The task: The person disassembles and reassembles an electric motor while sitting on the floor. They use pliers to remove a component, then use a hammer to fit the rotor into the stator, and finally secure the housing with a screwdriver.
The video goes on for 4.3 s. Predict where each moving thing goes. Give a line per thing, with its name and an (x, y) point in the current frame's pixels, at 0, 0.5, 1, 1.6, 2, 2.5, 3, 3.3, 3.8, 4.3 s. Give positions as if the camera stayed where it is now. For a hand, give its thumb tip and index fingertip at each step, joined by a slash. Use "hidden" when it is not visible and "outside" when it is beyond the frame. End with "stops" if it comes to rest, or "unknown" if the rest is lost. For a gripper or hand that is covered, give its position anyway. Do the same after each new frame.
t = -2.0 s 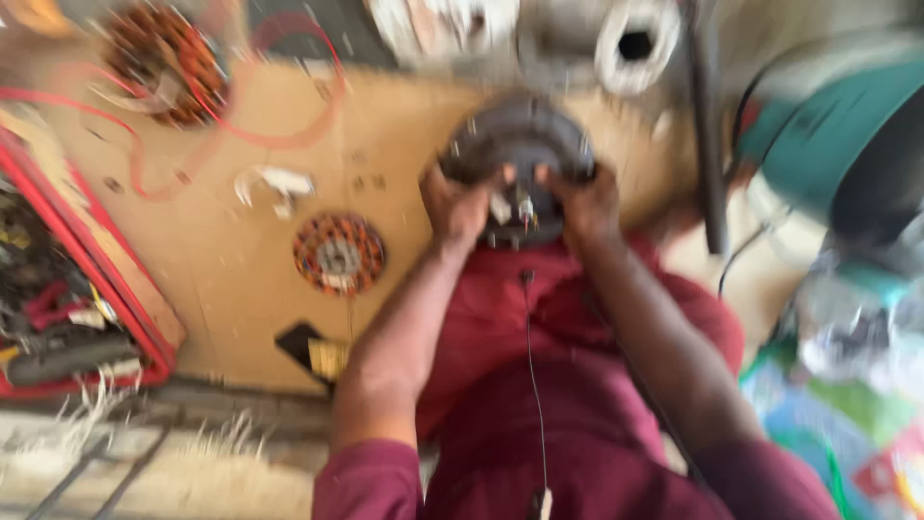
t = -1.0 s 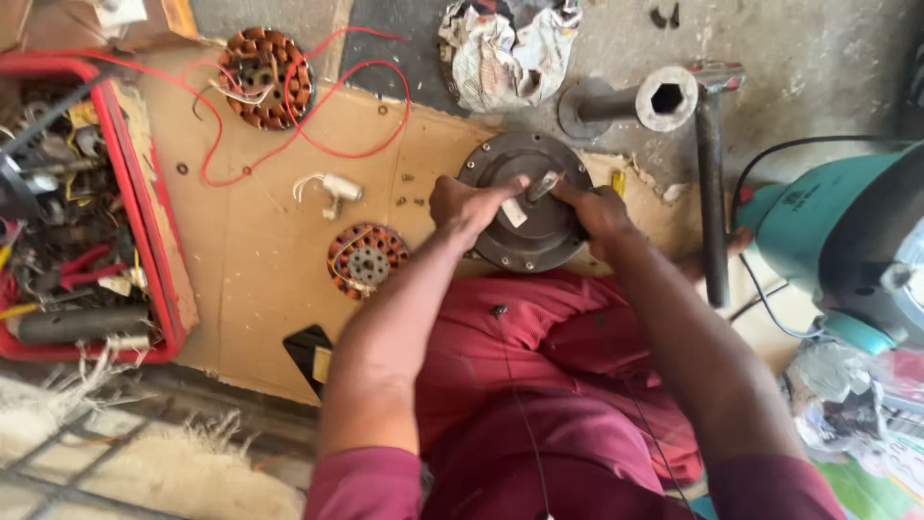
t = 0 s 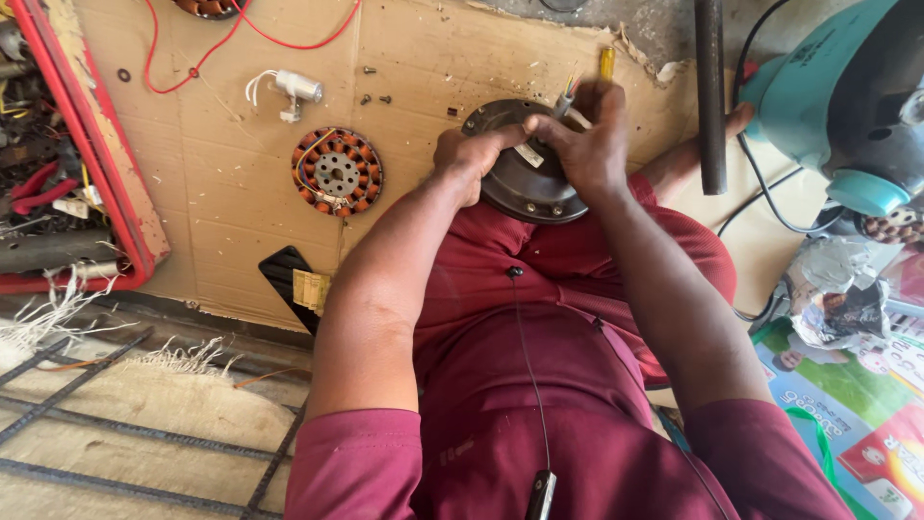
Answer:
round dark motor housing with shaft: (527, 162) (530, 163) (528, 156) (531, 105) (533, 92) (535, 99) stops
small metal screw: (385, 98) (385, 98) (385, 98) (503, 112) (564, 118) (626, 125) hidden hidden hidden hidden
left hand: (524, 133)/(492, 141) (528, 133)/(499, 141) (521, 127)/(500, 124) (535, 122)/(524, 101) (530, 124)/(516, 98) (518, 108)/(477, 91) stops
right hand: (540, 119)/(577, 90) (539, 109)/(572, 90) (593, 130)/(612, 125) (388, 107)/(373, 98) (397, 111)/(389, 99) (629, 137)/(630, 125) (603, 124)/(605, 114) (603, 119)/(605, 110) (603, 116)/(609, 111) (606, 112)/(615, 115)

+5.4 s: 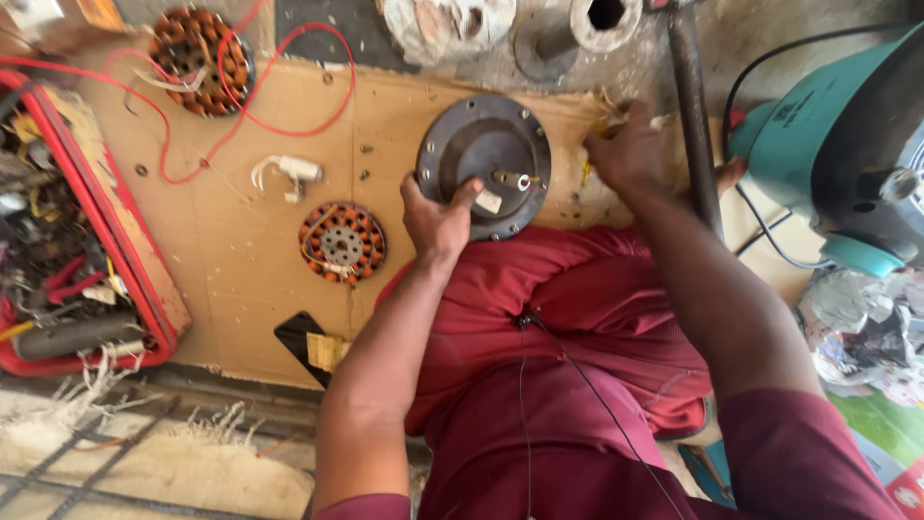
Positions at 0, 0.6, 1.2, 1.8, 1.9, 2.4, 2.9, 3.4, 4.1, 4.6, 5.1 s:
round dark motor housing with shaft: (484, 166) (501, 143) (502, 144) (502, 142) (501, 146) (499, 143) (498, 145) (493, 138) (487, 144) (475, 164) (486, 164)
yellow-handled screwdriver: (592, 156) (577, 208) (569, 206) (566, 214) (568, 210) (566, 208) (566, 213) (565, 209) (555, 210) (570, 217) (573, 237)
left hand: (476, 179)/(424, 166) (507, 160)/(437, 120) (506, 163)/(437, 122) (506, 166)/(440, 122) (506, 166)/(439, 124) (505, 168)/(438, 125) (503, 170)/(435, 127) (495, 166)/(429, 125) (489, 162)/(422, 122) (473, 169)/(427, 165) (469, 195)/(456, 214)
right hand: (590, 138)/(619, 112) (573, 212)/(583, 195) (566, 197)/(569, 202) (559, 196)/(559, 207) (559, 200)/(566, 194) (560, 200)/(561, 202) (560, 201)/(561, 209) (567, 201)/(560, 203) (551, 208)/(557, 210) (573, 204)/(567, 211) (564, 217)/(574, 216)

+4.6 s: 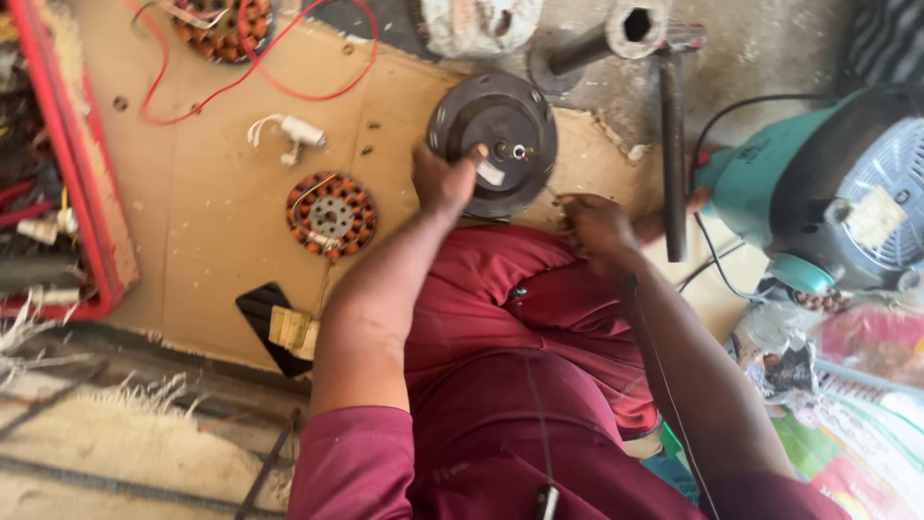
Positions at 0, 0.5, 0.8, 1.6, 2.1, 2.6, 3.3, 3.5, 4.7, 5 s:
round dark motor housing with shaft: (491, 146) (501, 148) (501, 148) (501, 148) (506, 136) (500, 143) (501, 156) (502, 156) (512, 156) (513, 157)
yellow-handled screwdriver: (566, 212) (570, 230) (580, 223) (561, 231) (601, 226) (583, 206) (559, 192) (563, 194) (587, 212) (589, 214)
left hand: (485, 152)/(437, 142) (474, 177)/(457, 195) (378, 147)/(370, 150) (523, 216)/(531, 219) (508, 177)/(471, 102) (514, 185)/(461, 115) (481, 182)/(444, 157) (465, 185)/(451, 163) (467, 180)/(453, 149) (467, 179)/(453, 149)
right hand: (569, 202)/(561, 209) (560, 212)/(568, 213) (569, 210)/(570, 216) (526, 222)/(522, 219) (579, 207)/(576, 210) (552, 200)/(551, 194) (550, 189)/(555, 189) (550, 185)/(557, 194) (587, 220)/(592, 207) (584, 218)/(586, 206)

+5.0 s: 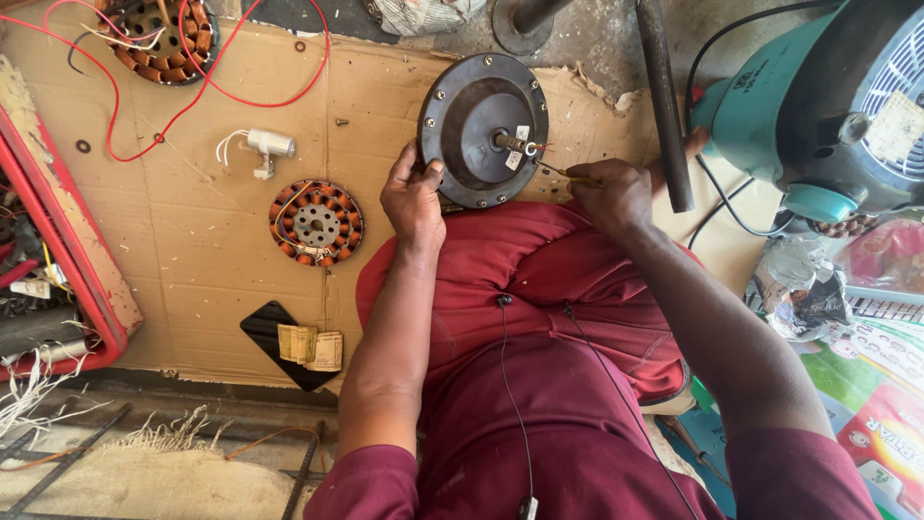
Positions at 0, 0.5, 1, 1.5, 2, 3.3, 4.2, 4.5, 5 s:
round dark motor housing with shaft: (484, 131) (486, 128) (486, 120) (488, 129) (486, 128) (487, 133) (476, 117) (487, 120) (462, 130)
yellow-handled screwdriver: (576, 178) (559, 173) (559, 169) (559, 168) (553, 173) (541, 187) (560, 196) (567, 199) (524, 195)
left hand: (440, 165)/(419, 135) (442, 162)/(423, 131) (441, 158)/(422, 128) (443, 159)/(424, 127) (441, 157)/(422, 128) (476, 147)/(439, 115) (461, 126)/(415, 99) (402, 139)/(384, 138) (345, 139)/(353, 143)
right hand: (571, 183)/(572, 170) (555, 179)/(564, 170) (562, 175)/(574, 178) (559, 173)/(571, 172) (562, 178)/(566, 187) (547, 200)/(547, 196) (538, 184)/(538, 196) (566, 204)/(559, 209) (511, 162)/(511, 157)

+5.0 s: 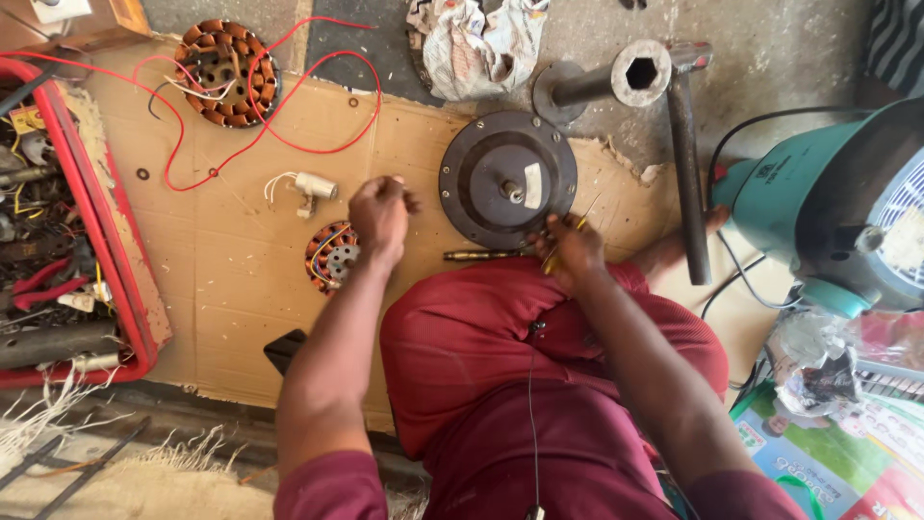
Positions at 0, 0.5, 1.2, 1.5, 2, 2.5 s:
round dark motor housing with shaft: (508, 179) (504, 176) (508, 176) (508, 183) (518, 174) (525, 171)
yellow-handled screwdriver: (563, 246) (579, 261) (553, 207) (551, 208) (569, 194) (573, 182)
left hand: (399, 179)/(405, 183) (531, 241)/(533, 248) (453, 188)/(453, 178) (471, 198)/(467, 182) (479, 196)/(475, 176) (483, 198)/(480, 180)
right hand: (554, 213)/(553, 208) (545, 256)/(535, 249) (536, 219)/(545, 218) (543, 214)/(550, 213) (560, 199)/(568, 196) (564, 197)/(573, 195)

